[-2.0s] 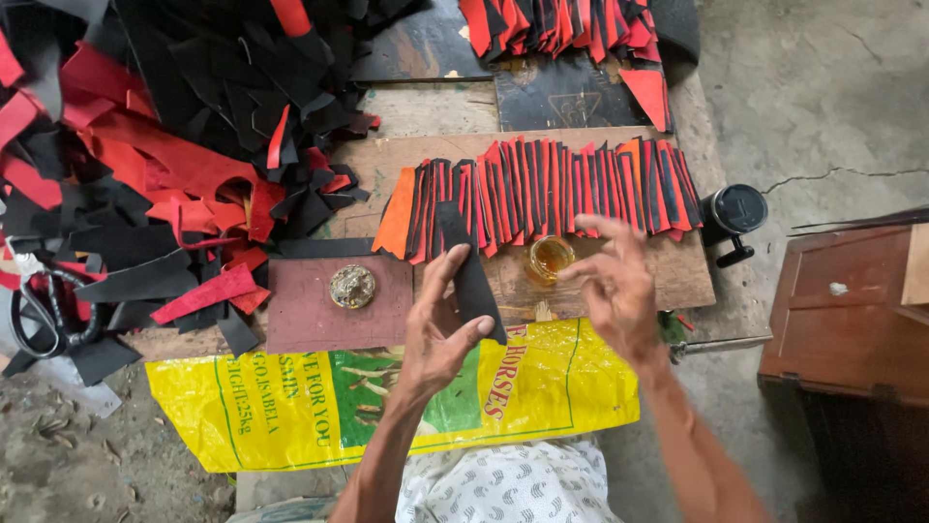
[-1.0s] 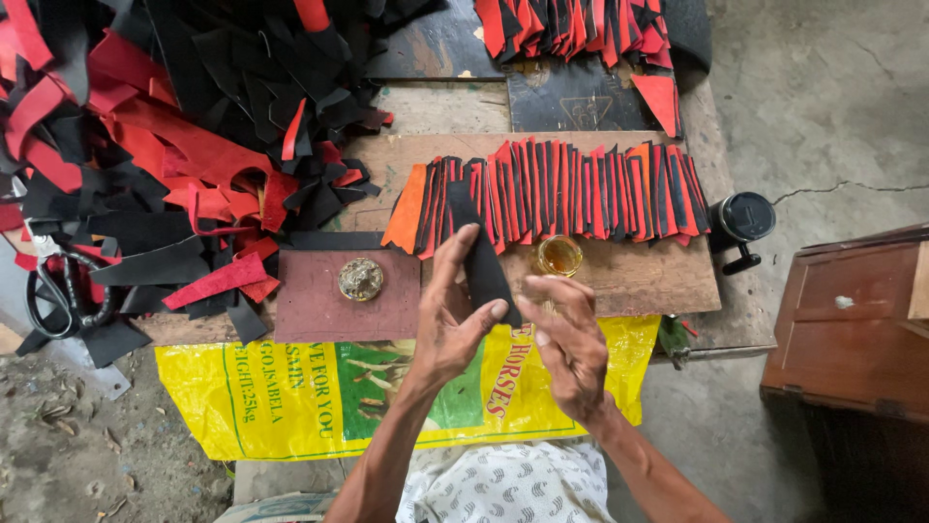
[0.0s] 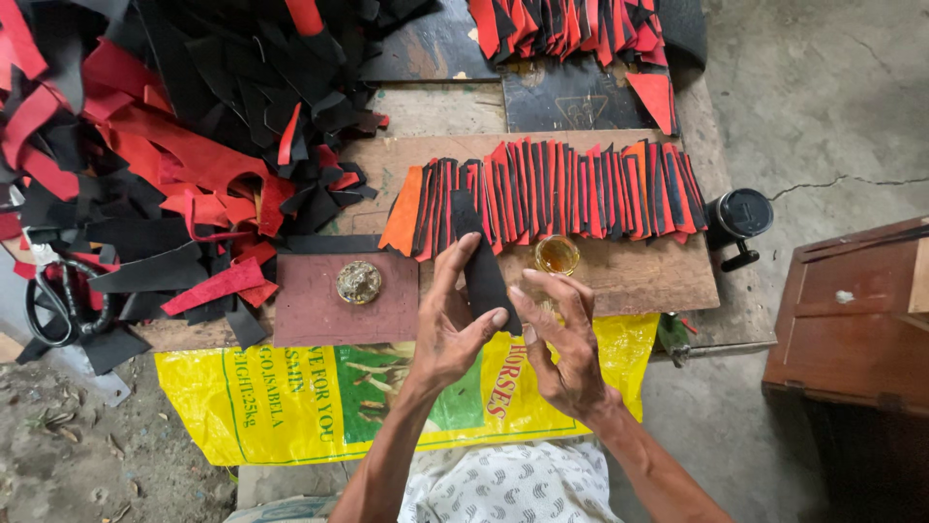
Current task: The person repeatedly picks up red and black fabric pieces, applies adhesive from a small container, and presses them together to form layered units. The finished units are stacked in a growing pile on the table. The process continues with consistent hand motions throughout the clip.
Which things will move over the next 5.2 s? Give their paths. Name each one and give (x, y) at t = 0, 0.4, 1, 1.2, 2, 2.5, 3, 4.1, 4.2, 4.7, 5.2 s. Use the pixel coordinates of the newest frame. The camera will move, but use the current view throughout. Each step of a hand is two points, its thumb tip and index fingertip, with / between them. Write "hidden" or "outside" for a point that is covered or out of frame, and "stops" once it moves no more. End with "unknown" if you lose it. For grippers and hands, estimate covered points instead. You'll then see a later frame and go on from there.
black fabric strip: (482, 264) (493, 288) (533, 305) (533, 297) (664, 98) (673, 111) (665, 98) stops
red fabric strip: (483, 26) (483, 26) (483, 26) (483, 26) (483, 26) (483, 26) (483, 26) (504, 7) (488, 7) (451, 147) (492, 285)
left hand: (508, 312)/(471, 236) (496, 312)/(492, 261) (518, 351)/(529, 283) (522, 335)/(530, 269) (653, 133)/(655, 87) (657, 143)/(665, 102) (624, 85)/(634, 66) (492, 42)/(500, 31) (473, 14)/(476, 2) (434, 87)/(440, 75) (489, 285)/(484, 247)
right hand: (534, 328)/(514, 297) (576, 309)/(553, 289) (556, 277)/(561, 219) (571, 278)/(567, 226) (666, 270)/(683, 237) (662, 272)/(680, 241) (663, 281)/(680, 252) (646, 265)/(655, 233) (636, 254)/(633, 225) (588, 291)/(551, 266) (599, 287)/(580, 273)

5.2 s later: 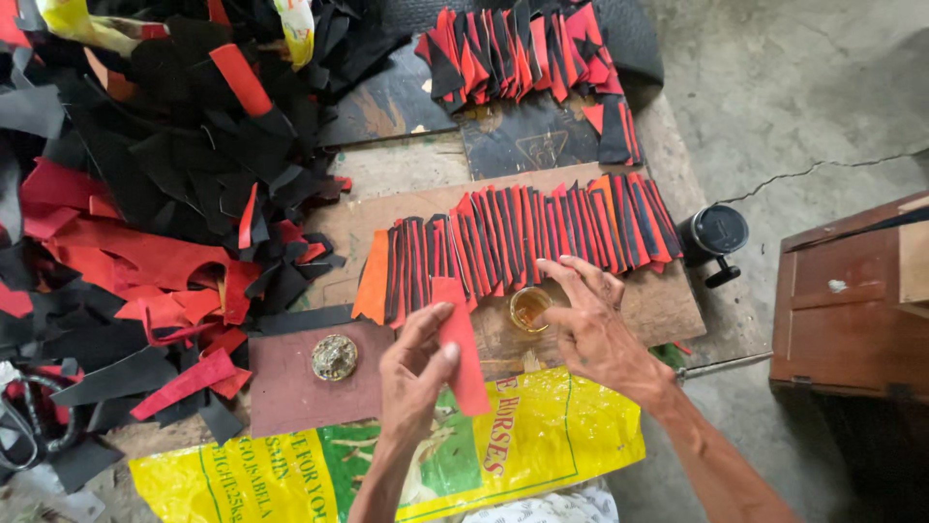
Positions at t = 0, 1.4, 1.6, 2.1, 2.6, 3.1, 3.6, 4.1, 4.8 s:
red fabric strip: (460, 346) (518, 367) (510, 361) (499, 337) (484, 328) (478, 324) (474, 320) stops
left hand: (456, 348)/(449, 307) (516, 379)/(510, 309) (511, 372)/(502, 301) (503, 354)/(477, 281) (501, 349)/(456, 274) (502, 348)/(447, 268) (501, 346)/(440, 268) stops
right hand: (568, 333)/(547, 321) (542, 336)/(531, 299) (540, 353)/(526, 321) (537, 370)/(525, 340) (529, 387)/(521, 347) (517, 382)/(518, 351) (510, 381)/(518, 350) (528, 385)/(521, 341) (525, 380)/(512, 342)

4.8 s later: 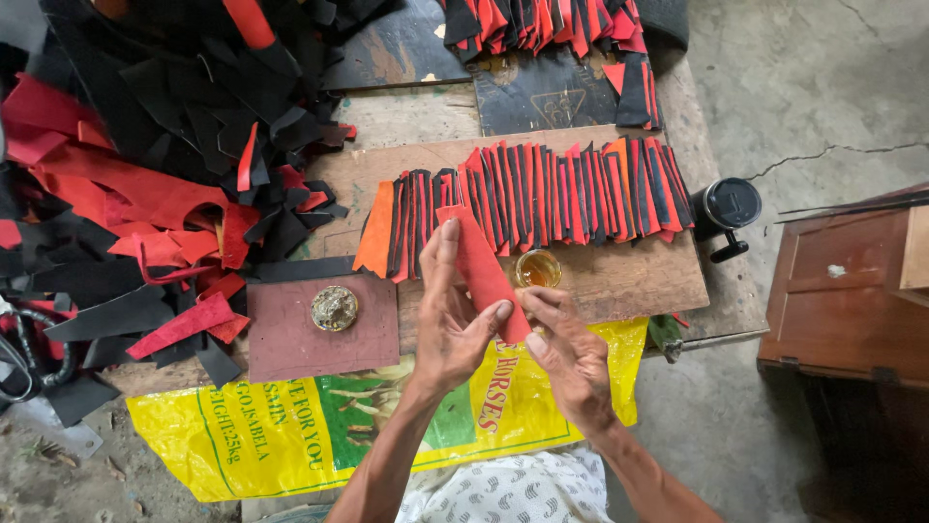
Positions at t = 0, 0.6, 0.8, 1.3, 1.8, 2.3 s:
red fabric strip: (483, 275) (468, 268) (489, 296) (500, 259) (624, 105) (627, 111)
left hand: (511, 302)/(449, 218) (492, 294)/(427, 217) (494, 317)/(467, 240) (492, 276)/(498, 204) (618, 115)/(617, 80) (619, 128)/(615, 112)
right hand: (534, 342)/(523, 304) (531, 364)/(525, 329) (554, 327)/(540, 282) (634, 274)/(621, 234) (635, 283)/(637, 247) (627, 281)/(627, 250)

